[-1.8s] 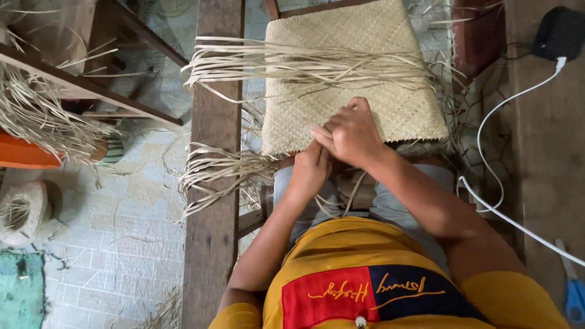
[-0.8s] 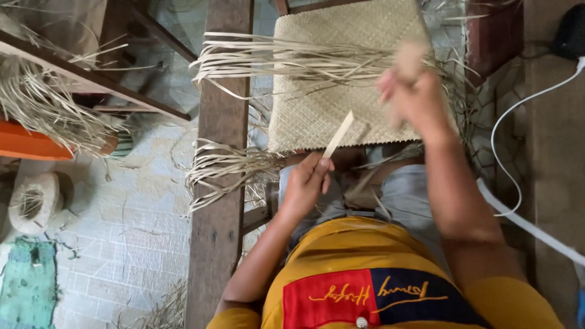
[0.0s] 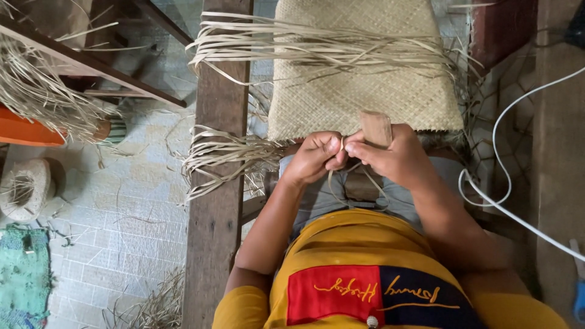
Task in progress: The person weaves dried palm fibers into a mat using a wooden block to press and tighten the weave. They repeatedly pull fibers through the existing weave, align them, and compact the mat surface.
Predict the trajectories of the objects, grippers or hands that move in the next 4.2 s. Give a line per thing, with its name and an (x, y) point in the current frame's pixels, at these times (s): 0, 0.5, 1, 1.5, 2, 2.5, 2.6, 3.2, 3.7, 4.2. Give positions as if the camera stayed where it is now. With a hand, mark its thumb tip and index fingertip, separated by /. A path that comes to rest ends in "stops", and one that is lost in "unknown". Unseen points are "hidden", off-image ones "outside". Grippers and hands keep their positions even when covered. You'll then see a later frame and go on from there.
flat wooden block: (377, 133) (370, 138) (362, 143) (366, 139) (358, 141) (361, 141) (360, 143) (369, 136) (368, 136) (370, 143)
dried palm strip: (336, 169) (335, 171) (333, 172) (331, 173) (329, 172) (330, 172) (330, 172) (353, 170) (353, 170) (342, 144)
left hand: (337, 138)/(341, 159) (338, 146)/(337, 165) (335, 148)/(333, 167) (333, 143)/(330, 163) (334, 152)/(329, 168) (332, 150)/(329, 168) (334, 151)/(328, 168) (343, 152)/(337, 146) (335, 149)/(340, 155) (336, 145)/(344, 151)
right hand: (351, 149)/(350, 144) (341, 155)/(344, 156) (334, 152)/(337, 144) (339, 149)/(340, 153) (336, 149)/(336, 155) (338, 153)/(336, 157) (341, 154)/(339, 158) (349, 141)/(346, 137) (343, 147)/(345, 150) (351, 132)/(349, 148)

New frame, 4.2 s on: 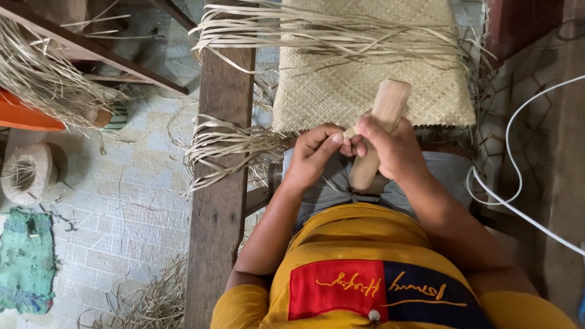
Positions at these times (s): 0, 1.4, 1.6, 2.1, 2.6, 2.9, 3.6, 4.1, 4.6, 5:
flat wooden block: (378, 134) (377, 130) (383, 137) (383, 133) (382, 137) (376, 136) (359, 138) (329, 125) (324, 127) (325, 132)
dried palm strip: (349, 135) (353, 142) (351, 140) (353, 139) (351, 139) (350, 139) (317, 132) (309, 125) (292, 118) (289, 120)
left hand: (342, 136)/(351, 142) (347, 140)/(353, 142) (344, 141)/(352, 145) (349, 141)/(352, 142) (342, 140)/(349, 145) (344, 140)/(347, 148) (289, 106)/(300, 109) (299, 105)/(307, 109) (276, 94)/(286, 101) (263, 88)/(273, 93)
right hand: (358, 123)/(356, 140) (356, 140)/(356, 136) (360, 141)/(359, 141) (360, 143)/(361, 142) (362, 140)/(364, 142) (351, 140)/(362, 153) (350, 123)/(339, 139) (304, 124)/(313, 138) (297, 131)/(301, 130) (303, 137)/(306, 137)

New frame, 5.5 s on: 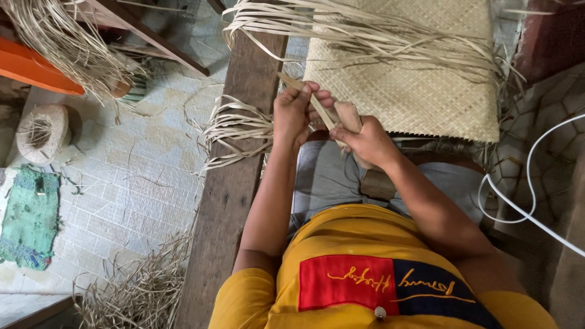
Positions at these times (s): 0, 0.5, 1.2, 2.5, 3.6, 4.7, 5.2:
flat wooden block: (353, 130) (351, 120) (368, 138) (406, 102) (543, 93) (552, 90) (493, 104)
dried palm strip: (323, 113) (324, 108) (326, 112) (372, 102) (348, 107) (323, 55) hidden
left hand: (306, 86)/(313, 86) (308, 83)/(316, 80) (297, 77)/(309, 82) (374, 106)/(374, 108) (358, 114)/(357, 109) (168, 26)/(162, 30) (219, 69)/(213, 53)
right hand: (331, 132)/(332, 132) (320, 126)/(327, 138) (346, 138)/(348, 141) (384, 98)/(391, 106) (521, 98)/(557, 70) (547, 99)/(545, 109) (489, 59)/(508, 38)

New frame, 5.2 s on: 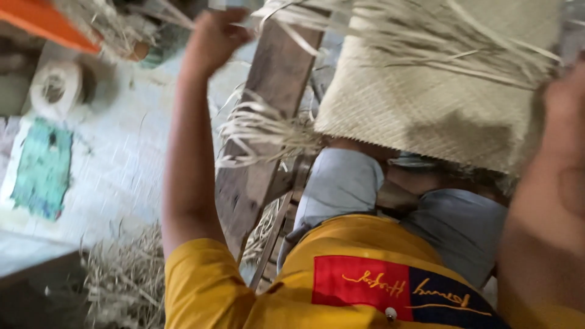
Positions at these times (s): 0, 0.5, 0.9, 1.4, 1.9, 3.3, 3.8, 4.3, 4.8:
flat wooden block: (543, 117) (469, 124) (406, 130) (423, 129) (436, 111) (363, 191) (511, 116) (491, 125) (534, 99)
dried palm strip: hidden hidden hidden (353, 115) (355, 126) (392, 152) (423, 130) (405, 149) (413, 142)
left hand: (251, 35)/(247, 16) (263, 136)/(267, 132) (335, 117)/(339, 115) (336, 110)/(335, 112) (297, 149)/(294, 145) (472, 89)/(485, 74) (437, 126)/(445, 118) (440, 119)/(451, 124) (439, 131)/(436, 146)
right hand: (547, 64)/(576, 44) (542, 78)/(552, 63) (398, 126)/(404, 120) (408, 132)/(408, 122) (420, 115)/(415, 106) (341, 188)/(341, 195) (492, 91)/(501, 89) (457, 107)/(462, 122) (509, 77)/(509, 92)

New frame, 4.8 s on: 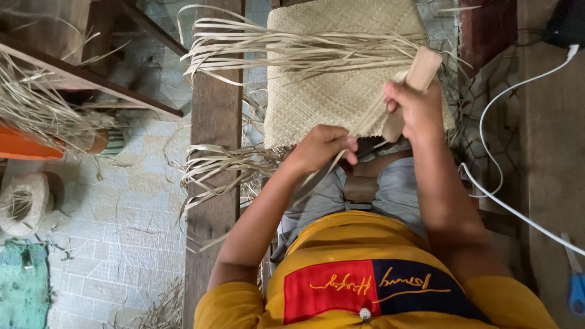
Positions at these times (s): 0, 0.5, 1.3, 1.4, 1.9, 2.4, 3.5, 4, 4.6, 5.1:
flat wooden block: (410, 94) (371, 111) (350, 82) (348, 88) (335, 127) (387, 74) (339, 90) (324, 107) (354, 93) (377, 81)
dried palm strip: (340, 155) (327, 141) (335, 145) (350, 164) (325, 196) (318, 132) (318, 191) (314, 131) (323, 132) (335, 108)
left hand: (353, 140)/(357, 152) (328, 135)/(325, 139) (333, 153)/(340, 159) (341, 176)/(351, 182) (322, 137)/(324, 144) (314, 139)/(317, 148) (322, 136)/(332, 143) (321, 133)/(316, 138) (316, 143)/(314, 145) (191, 94)/(190, 93)
right hand: (386, 84)/(392, 95) (342, 102)/(349, 96) (332, 78)/(354, 82) (385, 41)/(386, 39) (327, 113)/(336, 127) (369, 55)/(367, 69) (325, 87)/(335, 86) (317, 114)/(331, 114) (349, 95)/(347, 91) (368, 92)/(369, 92)

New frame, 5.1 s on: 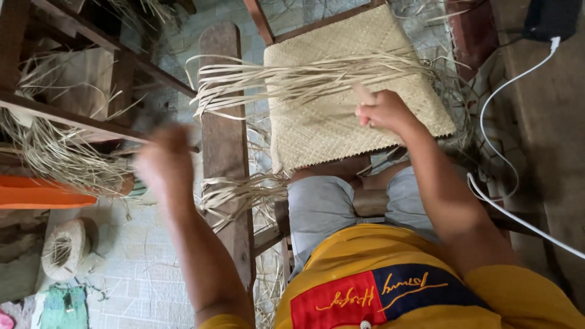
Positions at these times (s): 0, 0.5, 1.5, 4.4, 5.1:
flat wooden block: (366, 99) (360, 138) (455, 29) (366, 30) (312, 106)
dried palm strip: (327, 129) (335, 102) (352, 134) (316, 123) (305, 163)
left hand: (196, 135)/(195, 134) (343, 155)/(353, 149) (293, 222)/(300, 218) (301, 158)/(295, 136) (299, 192)/(308, 200)
right hand: (359, 110)/(360, 110) (344, 117)/(343, 122) outside (356, 15)/outside (293, 112)/(318, 121)

